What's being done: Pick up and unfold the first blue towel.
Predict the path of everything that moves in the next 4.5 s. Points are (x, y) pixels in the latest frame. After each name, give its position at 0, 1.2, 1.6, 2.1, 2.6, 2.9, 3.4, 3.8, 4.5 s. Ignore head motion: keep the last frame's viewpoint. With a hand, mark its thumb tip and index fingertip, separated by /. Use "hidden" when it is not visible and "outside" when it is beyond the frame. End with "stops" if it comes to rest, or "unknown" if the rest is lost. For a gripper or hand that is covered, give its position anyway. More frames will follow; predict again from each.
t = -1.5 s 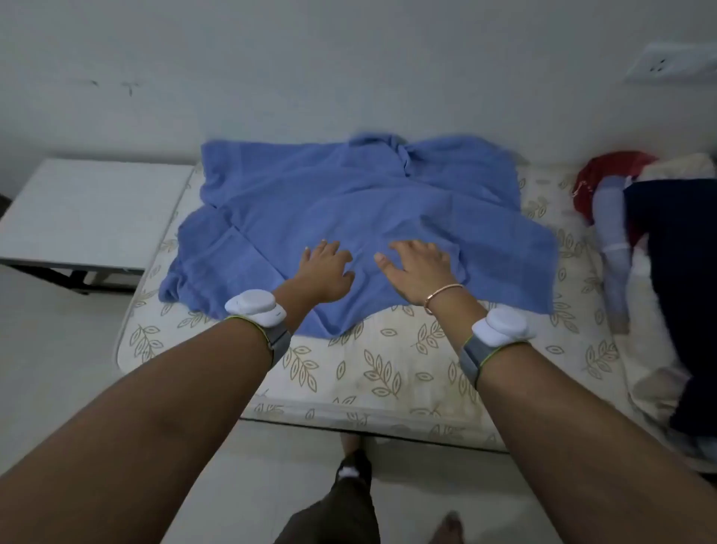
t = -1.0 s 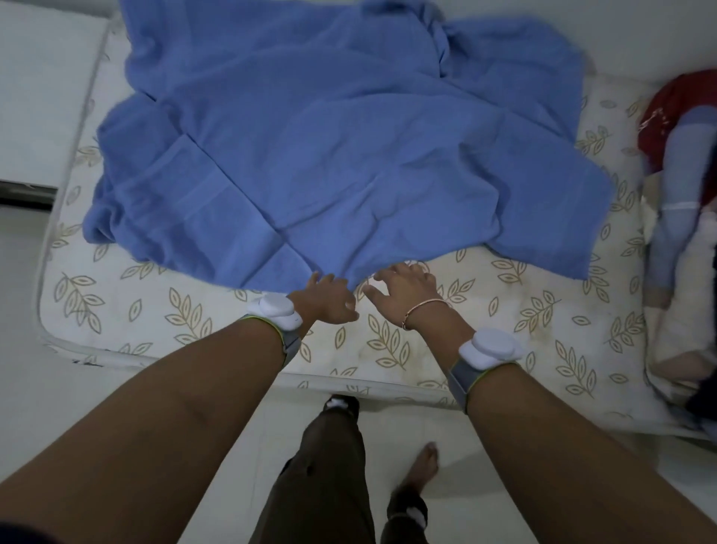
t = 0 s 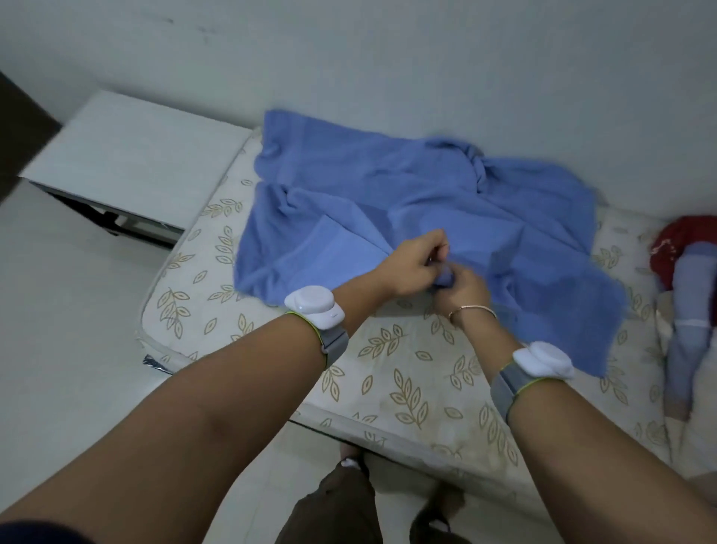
blue towel: (459, 241) (564, 292) (603, 241) (553, 261) (549, 276) (552, 240) (576, 221) (588, 245) (525, 359)
left hand: (434, 264)/(439, 255) outside unknown
right hand: (439, 286)/(443, 282) outside outside outside outside outside outside outside (702, 236)/(714, 239)

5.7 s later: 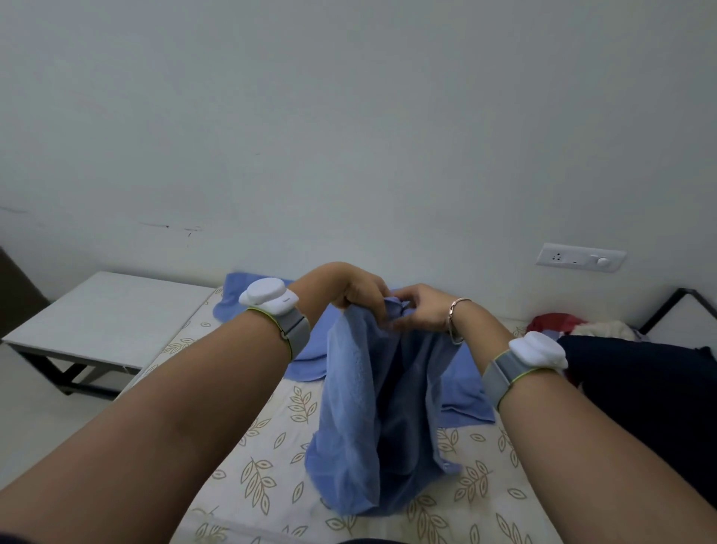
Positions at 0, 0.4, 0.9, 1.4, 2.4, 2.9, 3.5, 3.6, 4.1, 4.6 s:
blue towel: (381, 409) (391, 398) (384, 395) (396, 399) (391, 395) (391, 395) (389, 395) (388, 394) (389, 393) (389, 384)
left hand: (381, 326)/(390, 324) (348, 371)/(346, 371) (356, 309)/(361, 329) (364, 262)/(365, 267) (408, 284)/(409, 281) (403, 277)/(403, 275) (390, 279)/(387, 277) (390, 279)/(385, 276) (382, 278)/(392, 275) (394, 281)/(404, 272)
right hand: (392, 327)/(388, 318) (433, 284)/(434, 287) (440, 292)/(440, 295) (436, 294)/(438, 279) (413, 278)/(414, 264) (407, 286)/(408, 269) (393, 283)/(394, 283) (397, 283)/(394, 284) (392, 288)/(403, 285) (402, 271)/(404, 265)

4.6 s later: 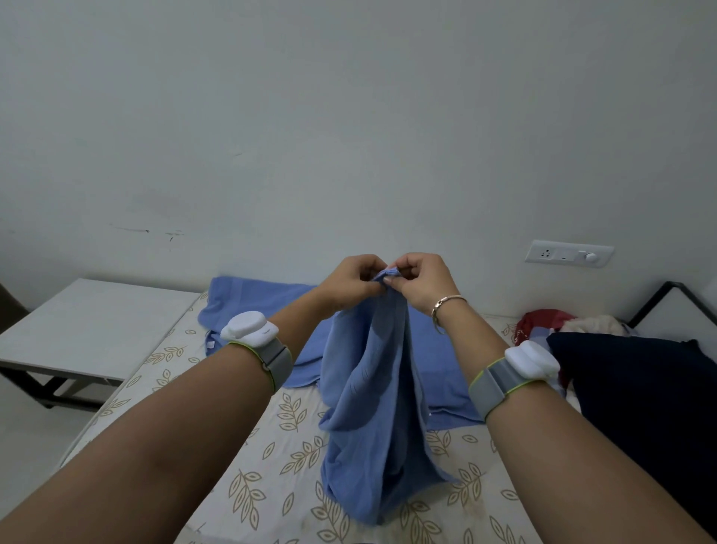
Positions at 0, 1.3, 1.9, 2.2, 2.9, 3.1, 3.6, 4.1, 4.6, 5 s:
blue towel: (375, 398) (370, 411) (365, 371) (365, 333) (338, 320) (317, 314) (292, 338) (265, 387) (275, 363) (292, 332)
left hand: (378, 290)/(388, 280) (382, 283)/(378, 291) (380, 198)/(378, 205) (362, 140)/(360, 150) (263, 122)/(267, 133) (297, 130)/(302, 144) (272, 157)/(280, 175) (232, 177)/(241, 191) (226, 151)/(231, 161) (222, 128)/(228, 138)
right hand: (386, 279)/(388, 273) (380, 299)/(381, 296) (387, 310)/(397, 319) (390, 314)/(401, 322) (388, 291)/(393, 301) (362, 320)/(360, 317) (306, 303)/(302, 288) (284, 294)/(290, 297) (302, 317)/(322, 322) (342, 363)/(367, 360)

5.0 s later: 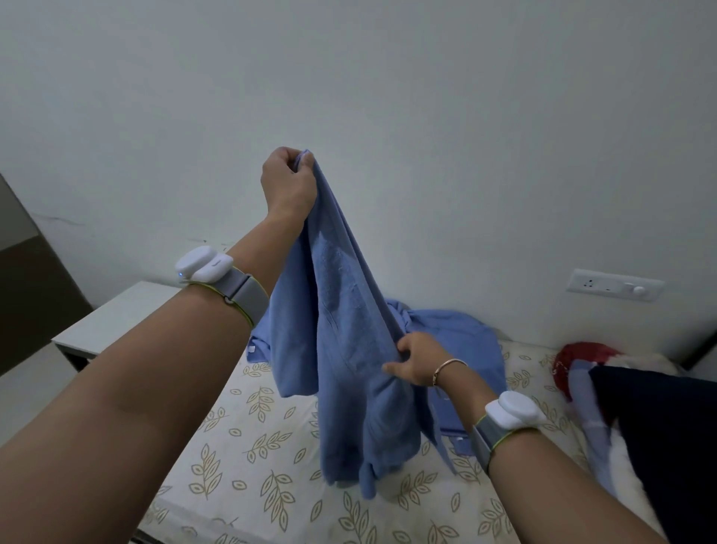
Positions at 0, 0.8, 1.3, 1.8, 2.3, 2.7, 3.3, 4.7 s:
blue towel: (345, 331) (348, 346) (379, 361) (406, 397) (421, 389) (412, 357) (378, 298) (408, 421)
left hand: (302, 153)/(305, 161) (270, 162)/(271, 169) (289, 228)/(299, 229) (398, 315)/(419, 305) (422, 287)/(417, 293) (406, 232)/(403, 237) (359, 189)/(354, 194) (360, 316)/(359, 318)
right hand: (385, 366)/(410, 364) (437, 333)/(444, 323) (424, 308)/(425, 302) (414, 310)/(418, 305) (431, 302)/(440, 299) (436, 302)/(455, 306) (425, 327)/(456, 332) (440, 334)/(433, 336)

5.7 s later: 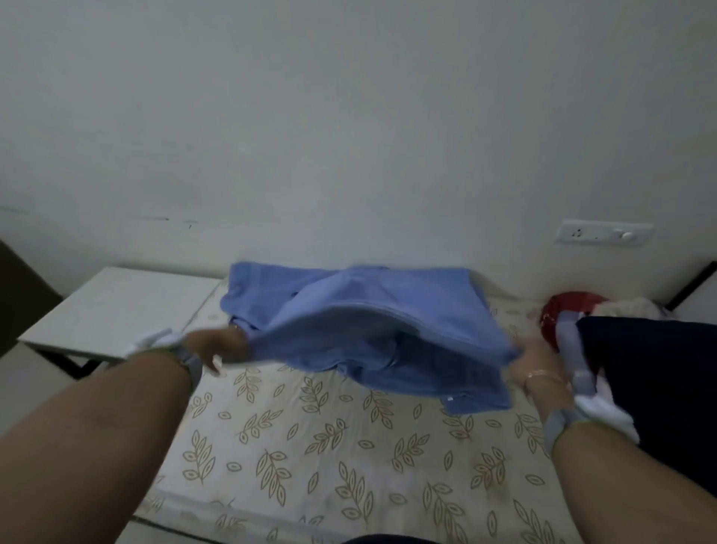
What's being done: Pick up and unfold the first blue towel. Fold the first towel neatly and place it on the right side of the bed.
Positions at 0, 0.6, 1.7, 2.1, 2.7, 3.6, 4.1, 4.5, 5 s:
blue towel: (375, 320) (370, 445) hidden hidden (381, 450) (377, 420) (367, 416) stops
right hand: (512, 368)/(510, 359) (468, 405)/(467, 403) unknown

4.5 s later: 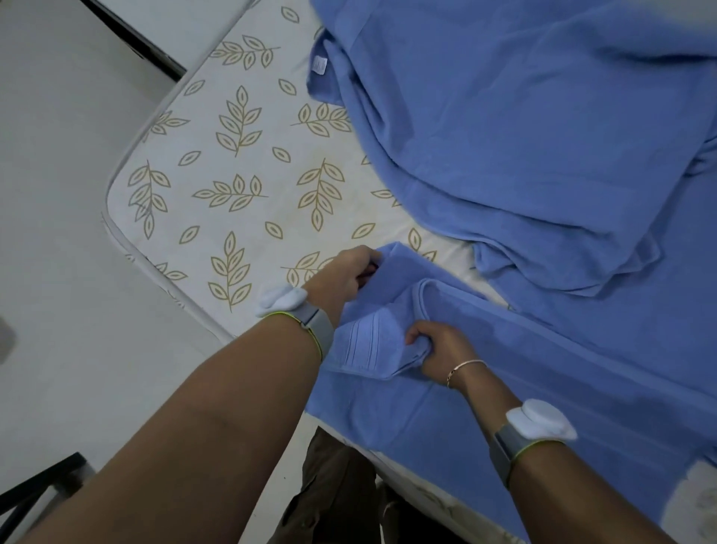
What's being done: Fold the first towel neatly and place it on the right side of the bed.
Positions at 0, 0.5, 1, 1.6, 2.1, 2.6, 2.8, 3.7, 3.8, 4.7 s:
blue towel: (493, 387) (495, 377) (479, 371) (486, 378) (496, 398) (485, 389) (485, 391) (474, 415) (492, 429) (533, 420)
left hand: (378, 263)/(375, 266) (370, 247)/(362, 243) (355, 276)/(343, 282) (420, 281)/(434, 264) (421, 295)/(421, 279) (352, 261)/(348, 246) (348, 253)/(345, 251) (334, 395)/(349, 336) (359, 421)/(379, 353) (458, 479)/(487, 418)
right hand: (421, 358)/(407, 349) (423, 356)/(408, 344) (406, 338)/(393, 326) (479, 326)/(494, 298) (567, 400)/(571, 384) (609, 381)/(638, 351) (538, 376)/(534, 352) (350, 324)/(385, 310) (354, 321)/(405, 301) (495, 390)/(492, 376)

